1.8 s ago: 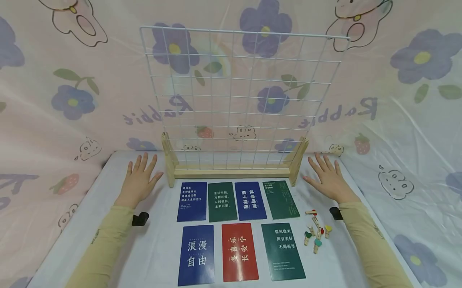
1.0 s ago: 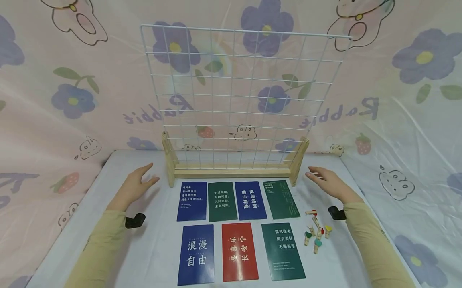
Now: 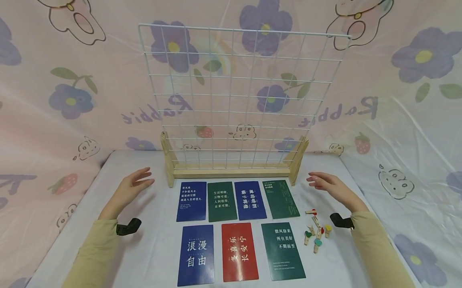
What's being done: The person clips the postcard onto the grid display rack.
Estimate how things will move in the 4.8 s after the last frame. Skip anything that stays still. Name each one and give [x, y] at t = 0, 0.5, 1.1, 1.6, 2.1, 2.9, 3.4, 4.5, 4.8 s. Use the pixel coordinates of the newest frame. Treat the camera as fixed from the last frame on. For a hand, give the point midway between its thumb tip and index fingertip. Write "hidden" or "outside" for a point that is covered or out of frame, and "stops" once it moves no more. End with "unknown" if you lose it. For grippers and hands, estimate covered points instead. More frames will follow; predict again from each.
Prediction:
left hand: [151, 174] [156, 179] [167, 186] [175, 188] [180, 188] [184, 189] stops
right hand: [314, 177] [317, 185] [318, 196] [318, 201] stops

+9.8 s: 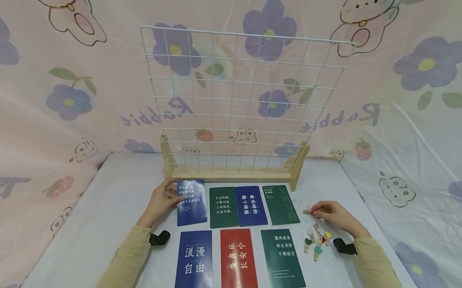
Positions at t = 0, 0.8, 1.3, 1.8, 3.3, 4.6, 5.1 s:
blue postcard with four lines of white text: [191, 202] [190, 200] [190, 197] [190, 195] [193, 179] [198, 159] [198, 153]
wooden clip with red heart: [310, 211] [308, 206] [299, 200] [291, 198] [260, 181] [249, 162] [243, 150]
left hand: [183, 191] [181, 189] [180, 187] [181, 184] [182, 171] [186, 151] [186, 146]
right hand: [315, 213] [312, 206] [301, 199] [296, 197] [261, 179] [252, 160] [245, 148]

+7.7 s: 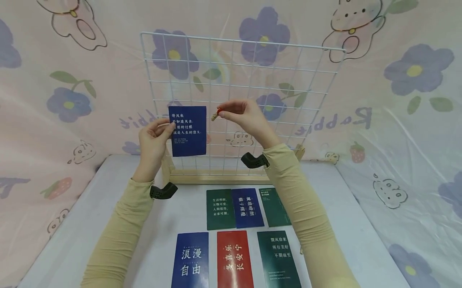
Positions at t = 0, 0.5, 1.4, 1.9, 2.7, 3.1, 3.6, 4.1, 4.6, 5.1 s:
blue postcard with four lines of white text: [188, 130] [186, 125] [179, 111] [176, 103] [178, 93] [179, 90] [179, 88] stops
wooden clip with red heart: [217, 114] [213, 112] [203, 91] [200, 82] [195, 63] [191, 59] [185, 58] [185, 57] [183, 56] [180, 57]
left hand: [174, 121] [172, 116] [164, 101] [159, 93] [162, 82] [164, 78] [164, 76] [163, 75] [162, 74] [162, 72]
right hand: [221, 111] [217, 108] [208, 86] [205, 77] [198, 57] [195, 53] [190, 51] [190, 50] [186, 50] [182, 49]

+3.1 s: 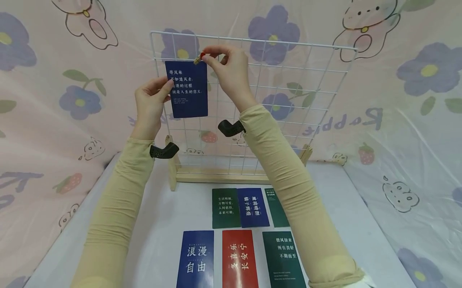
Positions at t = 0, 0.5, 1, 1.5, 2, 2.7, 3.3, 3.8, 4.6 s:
wooden clip with red heart: [199, 58] [194, 57] [194, 56] [192, 56] stops
left hand: [173, 77] [172, 76] [172, 74] [171, 73] [170, 71] [168, 71] [168, 74] [166, 81] [177, 98]
right hand: [204, 52] [199, 50] [198, 50] [195, 49] [190, 48] [190, 48] [199, 57] [211, 71] [239, 91]

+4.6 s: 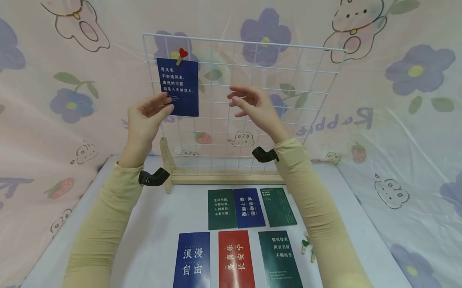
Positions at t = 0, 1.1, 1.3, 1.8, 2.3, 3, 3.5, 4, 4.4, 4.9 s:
left hand: [170, 100] [182, 131] [186, 137] [197, 154] [199, 166] [206, 183] [208, 190] [210, 192] stops
right hand: [232, 93] [261, 127] [263, 134] [274, 153] [286, 167] [301, 188] [307, 204] [310, 209] [310, 212] [311, 213]

